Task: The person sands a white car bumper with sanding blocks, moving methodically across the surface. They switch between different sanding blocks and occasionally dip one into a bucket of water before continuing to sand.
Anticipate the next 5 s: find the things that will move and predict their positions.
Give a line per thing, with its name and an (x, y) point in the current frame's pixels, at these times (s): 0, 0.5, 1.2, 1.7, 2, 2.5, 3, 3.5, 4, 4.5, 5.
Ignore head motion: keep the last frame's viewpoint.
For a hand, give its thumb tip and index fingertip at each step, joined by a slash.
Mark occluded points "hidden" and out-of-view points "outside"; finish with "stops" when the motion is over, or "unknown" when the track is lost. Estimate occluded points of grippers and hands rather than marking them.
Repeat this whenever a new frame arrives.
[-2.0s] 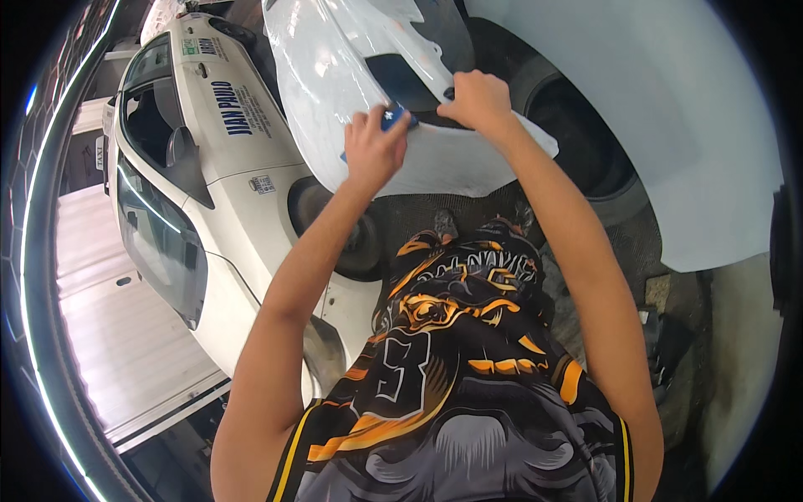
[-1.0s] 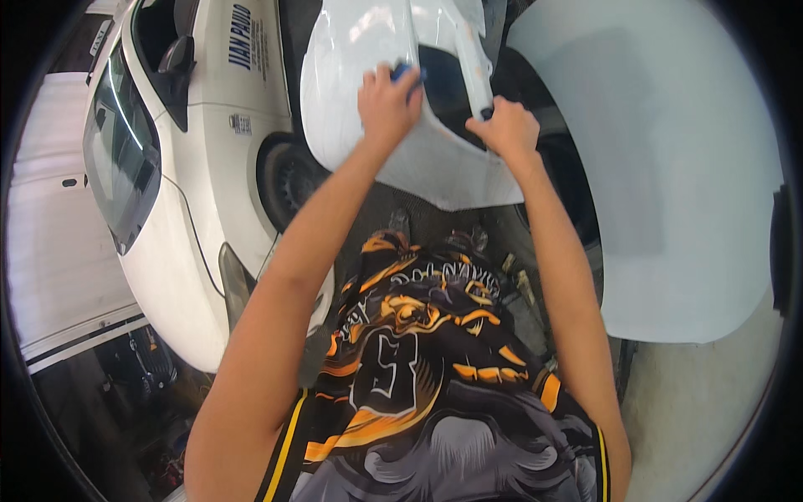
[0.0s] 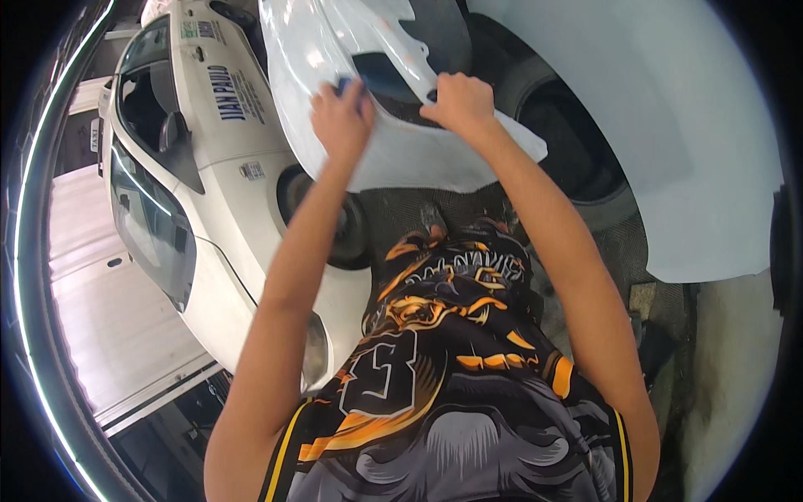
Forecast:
left hand: (368, 107)/(365, 89) (376, 110)/(367, 91) (356, 95)/(357, 76) (371, 114)/(373, 94) (368, 109)/(368, 90) (359, 105)/(363, 87) (357, 102)/(362, 84) (363, 113)/(367, 94) (365, 117)/(364, 100) stops

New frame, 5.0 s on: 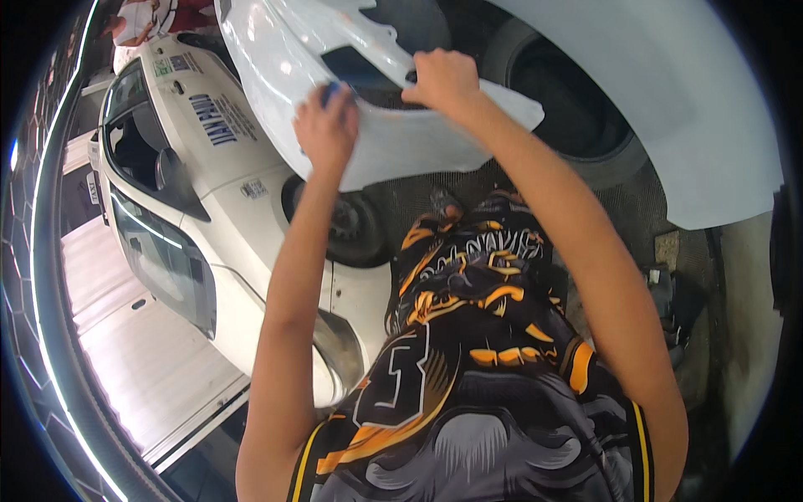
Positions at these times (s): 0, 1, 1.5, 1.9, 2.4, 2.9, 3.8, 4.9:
blue sanding block wrapped with sandpaper: (330, 99) (356, 116) (350, 105) (314, 81) (309, 93) (315, 89) (342, 106) (315, 120)
dark crumpled rag: (413, 77) (413, 79) (413, 78) (410, 77) (407, 79) (407, 80) (417, 81) (438, 74)
left hand: (352, 115)/(351, 94) (359, 111)/(353, 93) (350, 106)/(352, 87) (341, 97)/(348, 79) (345, 96)/(352, 83) (343, 105)/(347, 85) (352, 107)/(353, 88) (305, 101)/(289, 98)
right hand: (411, 95)/(424, 75) (410, 97)/(424, 74) (410, 97)/(424, 78) (410, 97)/(421, 80) (407, 99)/(421, 80) (408, 98)/(419, 80) (412, 96)/(427, 74) (418, 88)/(443, 62)

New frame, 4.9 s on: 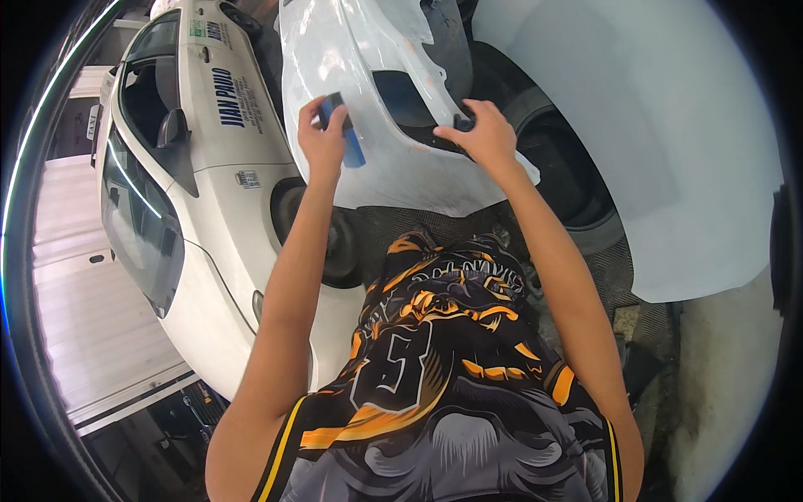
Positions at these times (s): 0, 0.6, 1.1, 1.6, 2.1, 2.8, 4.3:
blue sanding block wrapped with sandpaper: (343, 129) (406, 198) (481, 267) (453, 242) (352, 203) (386, 167) (369, 120)
dark crumpled rag: (464, 122) (524, 211) (481, 248) (496, 227) (385, 114) (405, 213) (451, 127)
left hand: (341, 109)/(326, 101) (406, 173)/(416, 162) (499, 234)/(504, 243) (472, 232)/(479, 225) (350, 187)/(359, 168) (394, 176)/(379, 139) (375, 131)/(385, 112)
right hand: (444, 129)/(470, 112) (540, 205)/(529, 196) (485, 221)/(486, 230) (490, 212)/(510, 212) (395, 130)/(385, 110) (388, 171)/(394, 177) (447, 139)/(458, 130)

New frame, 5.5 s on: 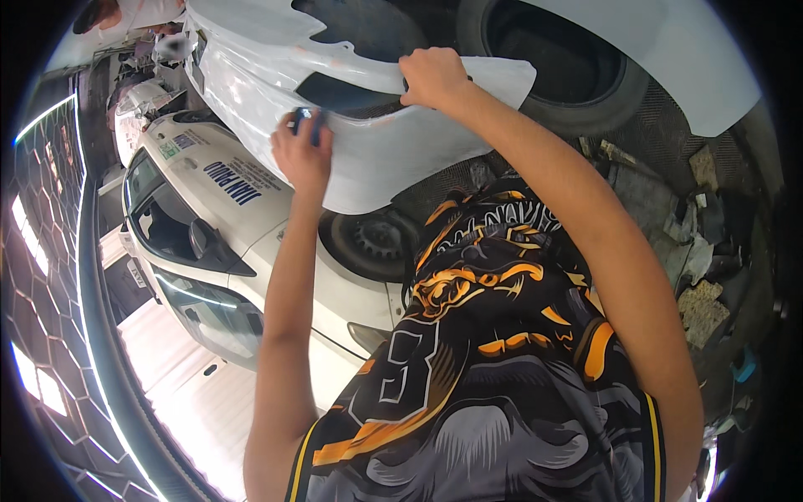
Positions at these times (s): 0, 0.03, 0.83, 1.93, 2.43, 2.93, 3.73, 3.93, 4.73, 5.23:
blue sanding block wrapped with sandpaper: (306, 125) (304, 125) (326, 120) (307, 122) (301, 116) (315, 121) (332, 117) (374, 122) (418, 258) (388, 255)
dark crumpled rag: (405, 83) (406, 83) (408, 77) (407, 77) (407, 74) (409, 76) (416, 75) (418, 73) (595, 126) (600, 140)
left hand: (335, 133)/(330, 114) (336, 132)/(332, 113) (334, 124)/(328, 104) (333, 126)/(327, 109) (333, 124)/(325, 107) (334, 121)/(325, 104) (350, 121)/(340, 106) (385, 128)/(376, 110) (427, 257)/(412, 251) (396, 249)/(378, 247)
right hand: (411, 97)/(415, 78) (411, 95)/(415, 77) (412, 88)/(416, 73) (411, 88)/(415, 71) (412, 88)/(417, 74) (412, 90)/(417, 72) (414, 89)/(415, 63) (415, 89)/(420, 63) (586, 96)/(587, 102) (604, 118)/(599, 119)

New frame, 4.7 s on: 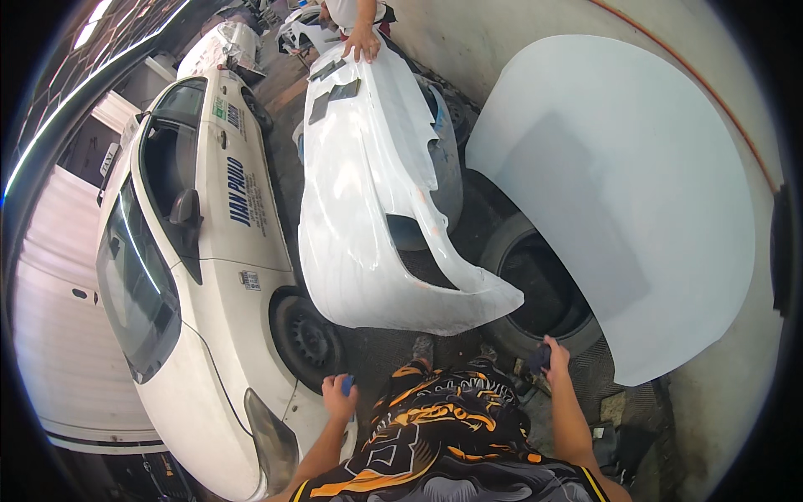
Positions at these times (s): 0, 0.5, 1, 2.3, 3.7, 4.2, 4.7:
blue sanding block wrapped with sandpaper: (346, 384) (329, 368) (298, 285) (316, 262) (374, 309) (493, 341) (568, 351)
dark crumpled rag: (540, 359) (536, 370) (533, 360) (542, 373) (559, 349) (585, 355) (587, 329)
left hand: (354, 388)/(345, 376) (337, 368)/(325, 357) (293, 274)/(281, 265) (300, 248)/(308, 242) (368, 294)/(362, 274) (504, 320)/(507, 309) (578, 317)/(580, 314)
right hand: (546, 336)/(543, 340) (548, 355)/(544, 355) (546, 346)/(542, 342) (567, 372)/(557, 360) (580, 348)/(574, 328) (596, 344)/(596, 338) (583, 302)/(582, 314)

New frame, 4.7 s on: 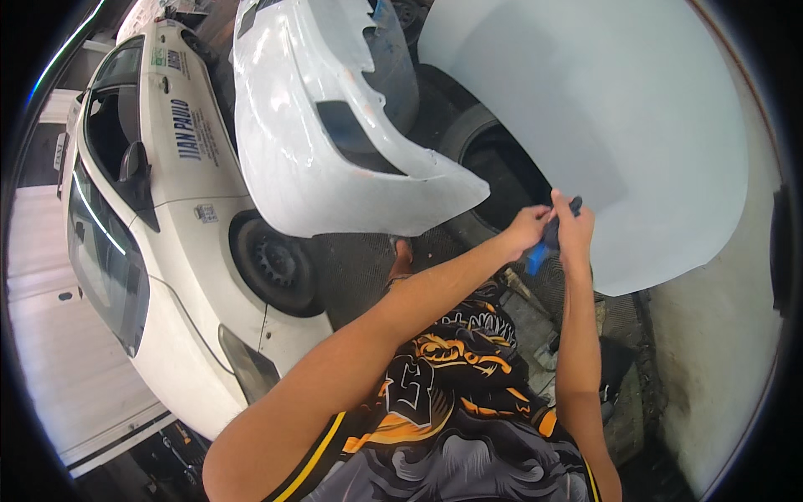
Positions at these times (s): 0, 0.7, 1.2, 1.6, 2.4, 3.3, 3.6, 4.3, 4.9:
blue sanding block wrapped with sandpaper: (541, 248) (360, 181) (366, 181) (340, 181) (355, 179) (311, 146) (308, 135) (305, 124) (304, 142)
dark crumpled rag: (561, 223) (420, 163) (416, 164) (421, 162) stops
left hand: (550, 211)/(552, 208) (366, 184)/(357, 166) (367, 183)/(360, 166) (362, 185)/(353, 168) (364, 183)/(358, 166) (325, 158)/(332, 141) (320, 158)/(330, 141) (311, 145)/(327, 130) (324, 159)/(329, 141)
right hand: (554, 192)/(553, 206) (409, 177)/(424, 145) (402, 183)/(416, 146) (406, 182)/(417, 146) (408, 179)/(419, 146) stops

